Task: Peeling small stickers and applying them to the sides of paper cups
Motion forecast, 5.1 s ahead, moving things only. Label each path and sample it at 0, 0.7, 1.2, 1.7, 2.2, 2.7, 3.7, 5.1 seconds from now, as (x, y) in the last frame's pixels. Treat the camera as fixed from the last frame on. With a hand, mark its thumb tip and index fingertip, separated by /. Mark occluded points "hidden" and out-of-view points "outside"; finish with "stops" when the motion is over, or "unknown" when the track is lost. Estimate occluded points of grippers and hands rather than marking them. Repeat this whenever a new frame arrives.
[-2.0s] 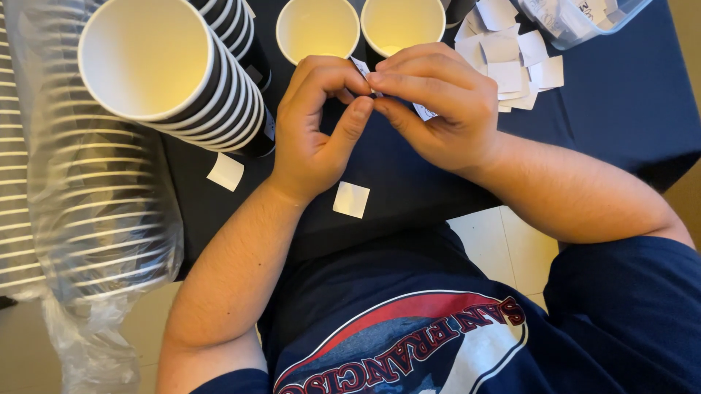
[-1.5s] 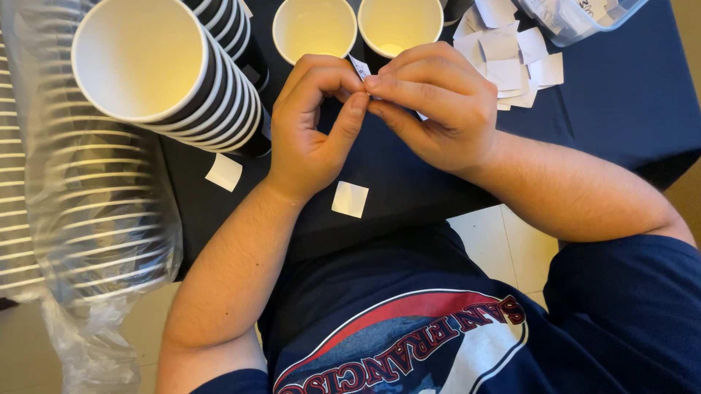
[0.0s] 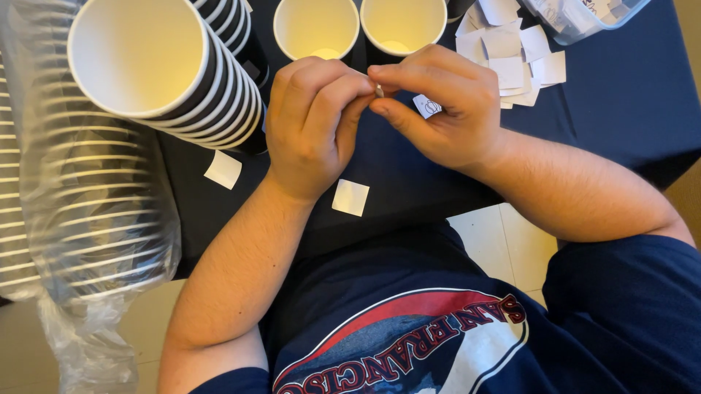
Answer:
white logo sticker: (378, 90) (371, 98) (376, 88) (377, 89) (377, 88) (377, 87) (384, 94) (399, 91)
left hand: (365, 89)/(366, 79) (359, 82)/(359, 78) (355, 76)/(355, 75) (361, 79)/(357, 77) (359, 78)/(356, 79) (361, 79)/(360, 81) (369, 96)/(363, 91) (375, 97)/(374, 98)
right hand: (373, 100)/(376, 70) (371, 91)/(380, 54) (376, 87)/(384, 56) (374, 85)/(380, 60) (372, 90)/(378, 64) (373, 86)/(379, 67) (384, 99)/(402, 69) (396, 90)/(399, 50)

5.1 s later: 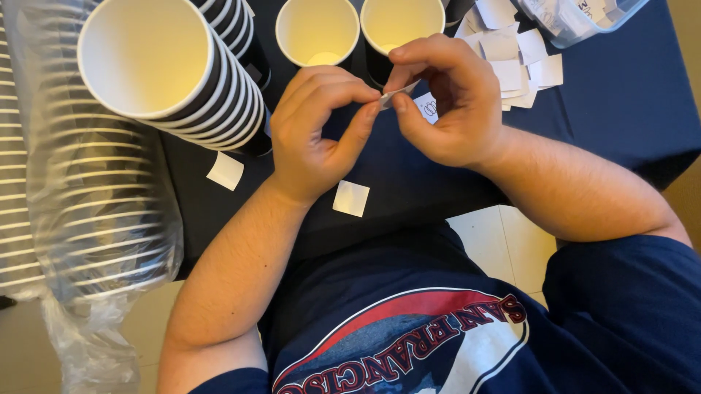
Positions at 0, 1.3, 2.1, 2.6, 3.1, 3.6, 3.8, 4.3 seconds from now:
white logo sticker: (398, 93) (399, 95) (397, 98) (396, 99) (394, 100) (398, 124) stops
left hand: (374, 98)/(373, 99) (376, 108)/(369, 112) (369, 104)/(370, 104) (372, 109)/(367, 111) (373, 108)/(366, 111) (365, 104)/(365, 105) (369, 104)/(367, 108) (460, 384)/(510, 366)
right hand: (394, 92)/(398, 53) (393, 100)/(382, 53) (390, 100)/(385, 55) (389, 100)/(382, 50) (387, 102)/(384, 53) (376, 96)/(379, 92) (399, 83)/(396, 71) (397, 82)/(394, 72)

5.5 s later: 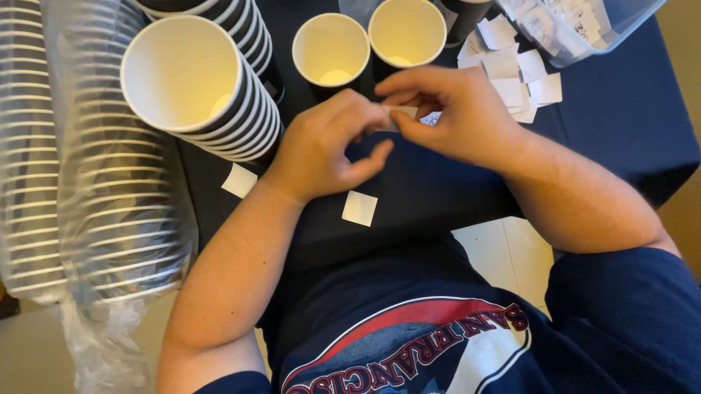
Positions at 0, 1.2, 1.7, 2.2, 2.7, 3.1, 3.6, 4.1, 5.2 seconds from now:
white logo sticker: (399, 118) (392, 112) (379, 115) (380, 124) (382, 126) (378, 121) (376, 120) (373, 130) (411, 105)
left hand: (387, 138)/(387, 126) (370, 115)/(367, 110) (374, 117)/(366, 108) (373, 128)/(370, 121) (375, 132)/(376, 122) (369, 132)/(373, 120) (373, 131)/(374, 120) (372, 137)/(365, 126) (374, 128)/(366, 135)
right hand: (398, 113)/(380, 89) (398, 117)/(404, 97) (391, 115)/(381, 110) (386, 123)/(384, 121) (387, 132)/(385, 123) (385, 121)/(383, 115) (389, 122)/(382, 120) (389, 157)/(377, 132) (445, 73)/(429, 85)

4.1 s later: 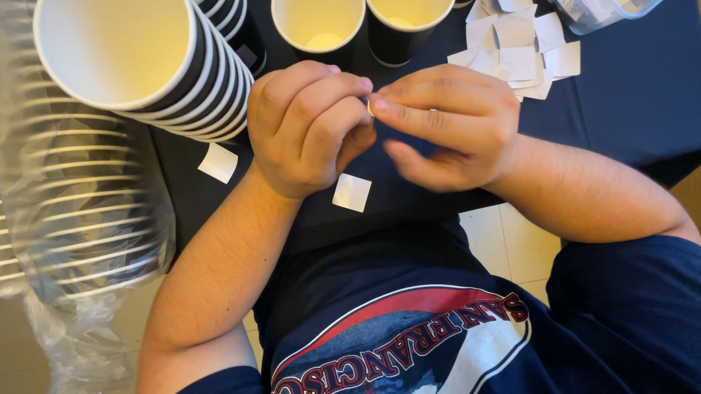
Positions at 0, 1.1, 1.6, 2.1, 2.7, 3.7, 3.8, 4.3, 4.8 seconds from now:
black paper cup: (320, 26) (320, 26) (320, 26) (330, 22) (374, 83) (366, 56) stops
white logo sticker: (371, 107) (418, 76) outside outside (506, 76) (411, 79) (426, 71) (423, 77) (432, 72)
white square sticker backing: hidden (398, 99) (389, 97) (342, 114) stops
left hand: (370, 116)/(362, 101) (372, 104)/(363, 112) (371, 73)/(397, 61) (365, 55)/outside (348, 127)/(357, 26) (340, 80)/(360, 14) (339, 80)/(362, 21) stops
right hand: (389, 140)/(376, 110) (462, 36)/(440, 52) outside (492, 9)/outside (565, 44)/(536, 37) (420, 75)/(446, 38) (438, 58)/(433, 23) (427, 75)/(430, 21) (443, 48)/(435, 36)

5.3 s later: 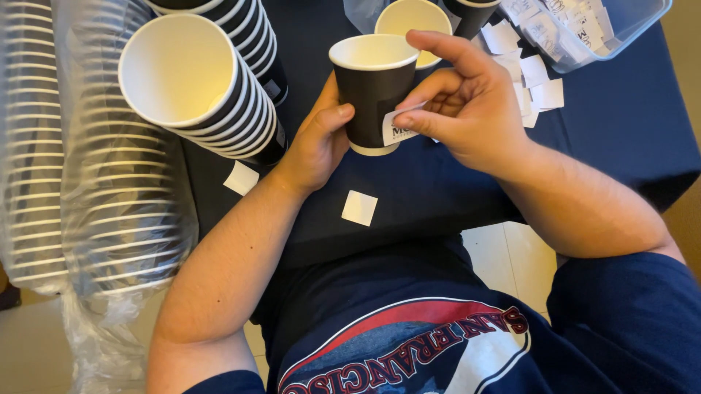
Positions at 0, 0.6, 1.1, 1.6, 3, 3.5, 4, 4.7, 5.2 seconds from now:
black paper cup: (373, 94) (372, 92) (367, 83) (379, 87) (159, 188) (155, 45) (165, 63) stops
white logo sticker: (402, 125) (396, 124) (393, 117) (413, 120) (279, 135) (230, 60) hidden hidden hidden
white logo sticker: (441, 123) (441, 123) (441, 123) (441, 123) (441, 123) (441, 123) (441, 123) (431, 130) (409, 92)
left hand: (351, 107)/(376, 58) (356, 101)/(367, 55) (377, 125)/(352, 54) (388, 132)/(358, 61) (252, 152)/(123, 130) (229, 85)/(91, 36) (383, 173)/(374, 152) (408, 140)/(403, 135) (402, 118)/(382, 128)
right hand: (398, 123)/(412, 40) (394, 124)/(416, 41) (391, 120)/(417, 42) (391, 121)/(430, 38) (452, 59)/(448, 14) (437, 56)/(453, 5) (458, 40)/(451, 34) (442, 110)/(439, 116) (416, 89)/(410, 78)

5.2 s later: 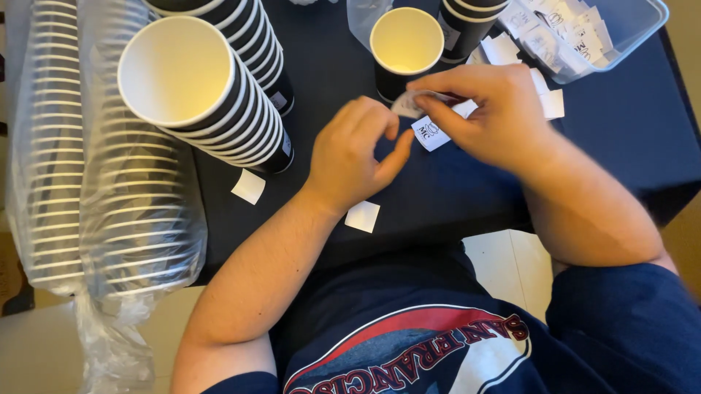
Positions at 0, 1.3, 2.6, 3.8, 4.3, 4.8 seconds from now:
white logo sticker: (413, 104) (411, 105) (396, 108) (402, 119) (405, 121) (405, 128)
left hand: (406, 128)/(387, 138) (391, 108)/(389, 106) (379, 96)/(377, 100) (383, 106)/(380, 105) (384, 110)/(383, 106) (385, 118)/(386, 118)
right hand: (420, 100)/(414, 90) (401, 102)/(401, 91) (393, 101)/(383, 94) (402, 110)/(389, 107) (403, 112)/(393, 108) (403, 119)/(392, 117)

